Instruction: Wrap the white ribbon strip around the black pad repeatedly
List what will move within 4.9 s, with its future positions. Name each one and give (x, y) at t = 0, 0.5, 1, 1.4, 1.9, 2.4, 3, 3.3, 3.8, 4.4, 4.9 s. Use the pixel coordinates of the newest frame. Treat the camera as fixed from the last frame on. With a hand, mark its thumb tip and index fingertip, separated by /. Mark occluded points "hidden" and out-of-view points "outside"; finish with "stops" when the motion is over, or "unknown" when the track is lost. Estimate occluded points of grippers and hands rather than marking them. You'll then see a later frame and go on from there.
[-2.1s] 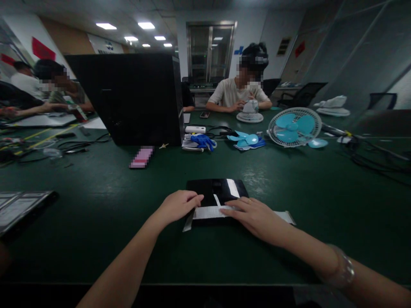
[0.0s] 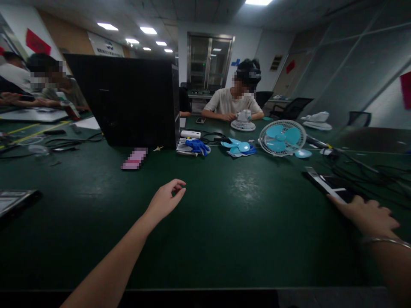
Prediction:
white flat ribbon strip: (335, 197) (326, 193) (316, 188) (239, 217) (227, 222) (221, 215) (225, 219) (224, 234) (220, 232) (220, 205) (218, 206)
glossy black pad: (340, 192) (341, 196) (341, 196) (341, 196) (341, 196) (336, 192) (276, 180) (226, 182) (205, 198) stops
left hand: (184, 190)/(185, 186) (185, 191)/(187, 187) (185, 189)/(187, 186) (183, 183)/(191, 184) (197, 211)/(197, 217) (194, 208)/(192, 211) (195, 210)/(195, 215) (193, 218)/(190, 222) (192, 219)/(187, 223) (193, 200)/(188, 210) (193, 208)/(187, 208)

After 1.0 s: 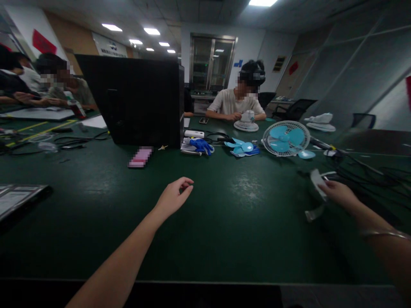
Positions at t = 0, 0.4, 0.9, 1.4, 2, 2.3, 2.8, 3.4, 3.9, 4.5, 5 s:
white flat ribbon strip: (320, 188) (245, 214) (233, 218) (227, 212) (231, 216) (230, 230) (226, 228) (226, 203) (224, 204) (224, 205) (228, 203)
glossy black pad: (344, 192) (344, 192) (344, 192) (341, 192) (280, 180) (231, 181) (212, 196) (211, 196) (211, 196) (211, 196) (214, 195)
left hand: (192, 187)/(193, 184) (190, 180)/(197, 182) (204, 207)/(203, 214) (200, 205)/(198, 209) (201, 207)/(201, 212) (200, 214)/(197, 219) (199, 215)/(193, 220) (199, 197)/(194, 207) (199, 205)/(192, 205) (195, 192)/(190, 197) (194, 191)/(190, 194)
right hand: (308, 174)/(306, 179) (245, 212)/(234, 208) (253, 204)/(244, 201) (325, 192)/(329, 181) (282, 192)/(279, 184) (239, 198)/(231, 187) (227, 216)/(216, 202) (229, 209)/(214, 201) (226, 209)/(214, 202) (224, 218)/(213, 203) (232, 215)/(221, 196)

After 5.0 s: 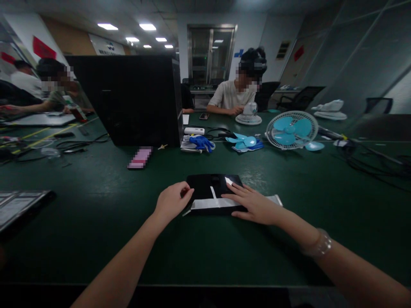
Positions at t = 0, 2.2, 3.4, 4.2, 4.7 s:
white flat ribbon strip: (230, 202) (329, 187) (230, 225) (214, 192) (218, 195)
glossy black pad: (215, 194) (363, 187) (335, 183) (209, 193) (212, 193)
left hand: (193, 191)/(190, 194) (196, 190)/(200, 188) (206, 222)/(214, 227) (187, 197)/(193, 202) (197, 198)/(202, 202)
right hand: (234, 214)/(223, 195) (322, 187)/(316, 184) (319, 185)/(325, 183) (231, 213)/(219, 199) unknown

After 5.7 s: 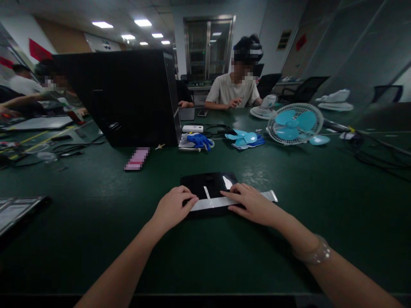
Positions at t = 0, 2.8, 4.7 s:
white flat ribbon strip: (225, 201) (357, 190) (230, 227)
glossy black pad: (209, 194) (209, 194) (275, 170)
left hand: (196, 198)/(196, 199) (187, 188)/(189, 188) (200, 217)/(204, 222)
right hand: (230, 207)/(220, 192) (354, 184)/(357, 187) (268, 186)/(258, 173)

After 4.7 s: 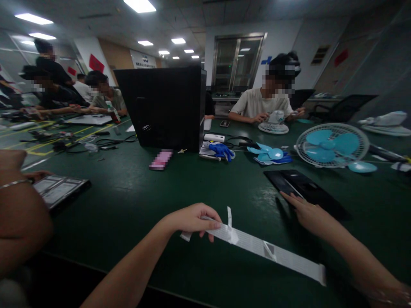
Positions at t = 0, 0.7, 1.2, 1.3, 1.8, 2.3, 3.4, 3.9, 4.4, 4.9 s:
white flat ribbon strip: (252, 244) (240, 238) (250, 228) (250, 224) (250, 225) (250, 225) hidden hidden (406, 229) (249, 235)
glossy black pad: (303, 192) (234, 208) (233, 208) (233, 208) (233, 208) (234, 208) hidden outside stops
left hand: (221, 227)/(223, 232) (212, 218)/(211, 222) (221, 212)/(222, 220) (216, 207)/(218, 214) (213, 215)/(206, 211) (208, 194)/(202, 193) (206, 197)/(203, 186) (207, 198)/(204, 187) (208, 198)/(206, 189) (222, 225)/(225, 226)
right hand: (294, 209)/(282, 193) (267, 244)/(242, 234) (251, 236)/(232, 223) (251, 231)/(232, 220) (246, 231)/(231, 219) (250, 241)/(236, 213) unknown

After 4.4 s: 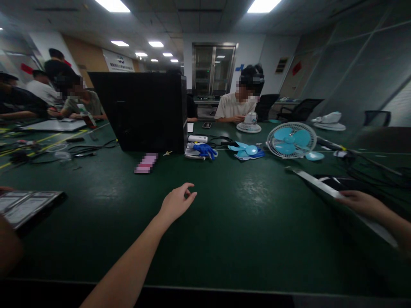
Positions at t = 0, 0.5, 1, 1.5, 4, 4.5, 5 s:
white flat ribbon strip: (340, 198) (232, 220) (226, 210) (232, 226) (226, 211) stops
glossy black pad: (353, 198) (353, 198) (317, 188) (296, 183) (217, 204) stops
left hand: (195, 193)/(193, 187) (209, 215)/(212, 216) (205, 210)/(208, 212) (209, 217)/(210, 220) (210, 211)/(209, 207) (209, 211)/(210, 208) (207, 209)/(210, 207)
right hand: (332, 192)/(334, 193) (247, 231)/(235, 216) unknown

